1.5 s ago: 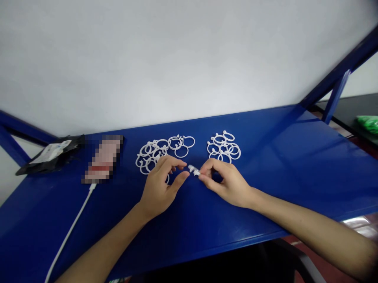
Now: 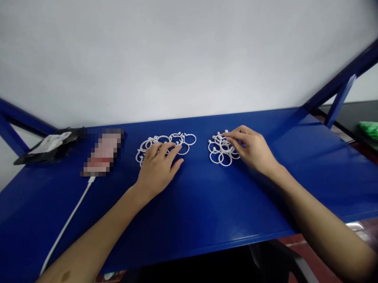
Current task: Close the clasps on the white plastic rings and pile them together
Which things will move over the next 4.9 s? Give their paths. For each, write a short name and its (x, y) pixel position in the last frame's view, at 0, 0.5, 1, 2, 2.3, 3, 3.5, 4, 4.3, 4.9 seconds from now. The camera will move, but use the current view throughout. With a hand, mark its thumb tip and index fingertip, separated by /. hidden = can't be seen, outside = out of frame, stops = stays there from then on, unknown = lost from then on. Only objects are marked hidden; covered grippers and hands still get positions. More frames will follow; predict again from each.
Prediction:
white plastic ring: (182, 149) (184, 154) (199, 165) (201, 189) (201, 196) (223, 143) hidden hidden hidden hidden
white plastic ring: (190, 139) (190, 139) (190, 139) (190, 139) (190, 139) (190, 139) (190, 140) (206, 174) (206, 183) (206, 184)
left hand: (181, 158)/(182, 147) (180, 159)/(183, 161) (191, 176)/(197, 177) (199, 189)/(195, 181) (200, 188)/(194, 188) (184, 158)/(184, 154) (190, 145)/(189, 145) (203, 188)/(206, 181) (199, 184)/(197, 170) (202, 183)/(195, 176)
right hand: (228, 138)/(222, 135) (229, 137)/(228, 140) (208, 167)/(203, 159) (201, 181)/(203, 184) (203, 187)/(201, 190) (223, 137)/(222, 139) (223, 136)/(220, 136) (205, 168)/(200, 168) (203, 177)/(198, 178) (204, 181)/(196, 182)

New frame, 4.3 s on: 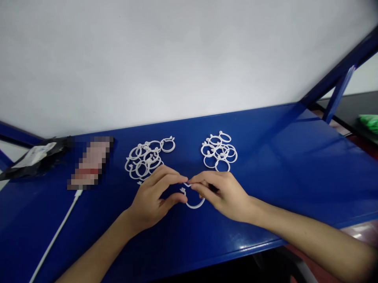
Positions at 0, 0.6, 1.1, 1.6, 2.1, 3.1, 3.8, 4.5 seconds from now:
white plastic ring: (194, 197) (195, 197) (226, 141) hidden hidden hidden hidden hidden
white plastic ring: (168, 144) (168, 144) (168, 144) (169, 156) (171, 161) (173, 160) (188, 179) (192, 195)
white plastic ring: (168, 146) (168, 146) (168, 146) (169, 158) (171, 164) (172, 163) (169, 165) (169, 165)
left hand: (189, 195)/(187, 179) (192, 194)/(186, 185) (171, 162)/(171, 151) (172, 164)/(173, 165) (170, 164)/(176, 164) (175, 168)/(179, 169) (196, 192)/(197, 194) (188, 180)/(184, 184)
right hand: (194, 187)/(189, 187) (195, 192)/(187, 192) (228, 136)/(224, 135) (232, 134)/(230, 136) (237, 138)/(236, 135) (239, 135)/(240, 137) (192, 177)/(192, 174) (193, 191)/(188, 194)

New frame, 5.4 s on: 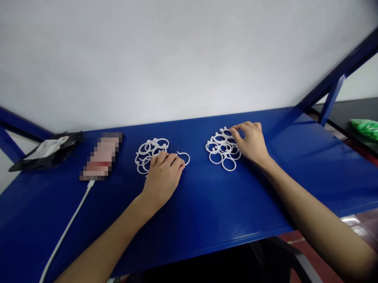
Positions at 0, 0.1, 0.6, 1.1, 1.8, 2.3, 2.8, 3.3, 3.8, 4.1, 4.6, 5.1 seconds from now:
white plastic ring: (183, 159) (184, 159) (201, 166) (203, 186) (204, 188) (218, 138) (208, 139) stops
white plastic ring: hidden hidden hidden hidden hidden hidden hidden (161, 151) (190, 170) (192, 183) (202, 173) (198, 172)
white plastic ring: hidden hidden hidden hidden hidden hidden hidden (160, 154) (186, 172) (185, 181) stops
left hand: (183, 165)/(184, 165) (185, 164)/(185, 165) (197, 178)/(204, 177) (199, 179)/(195, 176) (192, 175)/(199, 177) (165, 153)/(163, 146) (164, 154)/(166, 153) (163, 154)/(162, 157) (192, 170)/(189, 165) (180, 166)/(190, 159) (199, 182)/(198, 167) (189, 170)/(190, 173)
right hand: (233, 128)/(230, 131) (234, 128)/(230, 130) (205, 164)/(199, 156) (203, 178)/(197, 180) (205, 183)/(199, 184) (218, 133)/(215, 134) (219, 131)/(218, 133) (197, 165)/(193, 163) (190, 179)/(187, 172) (194, 174)/(194, 174) (202, 169)/(207, 168) (200, 169)/(196, 161)

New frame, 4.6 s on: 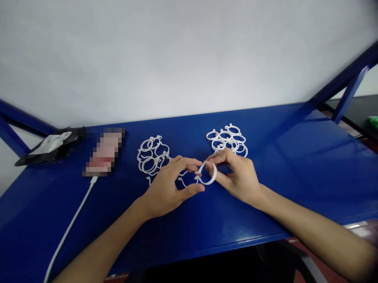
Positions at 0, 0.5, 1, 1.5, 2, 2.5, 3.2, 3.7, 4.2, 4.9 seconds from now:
white plastic ring: (207, 173) (203, 172) (204, 181) (227, 143) hidden hidden hidden hidden hidden hidden
white plastic ring: (188, 179) (188, 179) (188, 179) (188, 179) (190, 176) (195, 182) (200, 185) (225, 149) hidden hidden
left hand: (204, 181)/(203, 166) (193, 169)/(194, 172) (194, 173)/(196, 180) (193, 171)/(195, 164) (190, 165)/(191, 167) (194, 173)/(196, 174) (196, 171)/(195, 173) (179, 161)/(183, 160) (178, 159)/(182, 158) (167, 153)/(169, 145)
right hand: (207, 168)/(212, 168) (205, 168)/(201, 159) (205, 176)/(199, 177) (226, 138)/(224, 140) (229, 133)/(228, 132) (204, 176)/(199, 168) (206, 177)/(202, 179) (223, 145)/(217, 144) (223, 147)/(217, 146) (210, 163)/(203, 160)

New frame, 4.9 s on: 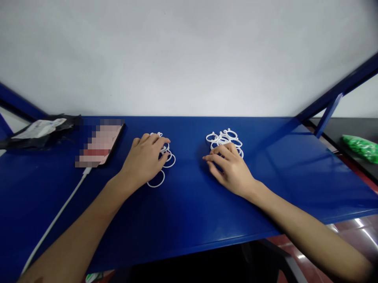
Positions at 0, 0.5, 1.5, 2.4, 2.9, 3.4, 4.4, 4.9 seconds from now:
white plastic ring: hidden (170, 156) (204, 170) (214, 156) (214, 155) (214, 155) (214, 155) hidden
white plastic ring: hidden (169, 161) (169, 161) (187, 164) (200, 178) (200, 190) (226, 154) hidden
white plastic ring: hidden hidden hidden (156, 139) (156, 139) (156, 139) (174, 145) (194, 161)
white plastic ring: hidden hidden hidden hidden (163, 144) (163, 144) (174, 148) (195, 161)
left hand: (167, 151)/(169, 143) (168, 149)/(168, 148) (190, 163)/(187, 161) (181, 155)/(183, 157) (198, 175)/(198, 170) (199, 175)/(191, 182) (175, 151)/(173, 155) (187, 157)/(187, 162)
right hand: (209, 162)/(203, 159) (204, 168)/(199, 164) (207, 167)/(198, 163) (211, 156)/(208, 152) (206, 171)/(200, 166) (202, 184)/(197, 184) (220, 150)/(219, 152) (200, 177)/(196, 155)

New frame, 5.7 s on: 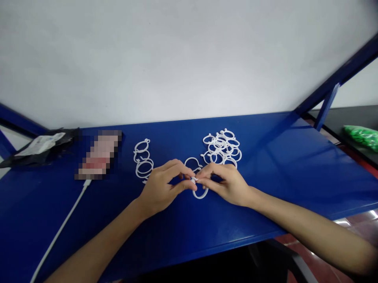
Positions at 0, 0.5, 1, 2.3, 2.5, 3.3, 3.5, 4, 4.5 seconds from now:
white plastic ring: (192, 165) (192, 165) (192, 165) (197, 169) (205, 180) (200, 190) (201, 194) (222, 148) hidden
left hand: (197, 179)/(193, 178) (199, 182)/(193, 192) (200, 181)/(196, 183) (190, 171)/(192, 175) (196, 178)/(197, 166) (192, 176)/(196, 185) (195, 179)/(196, 190) (154, 153)/(159, 146) (149, 154)/(157, 153)
right hand: (199, 182)/(197, 181) (205, 191)/(200, 196) (203, 183)/(202, 180) (202, 175)/(198, 167) (205, 171)/(197, 169) (201, 186)/(196, 183) (201, 190)/(195, 188) (218, 145)/(218, 145) (217, 143)/(215, 143)

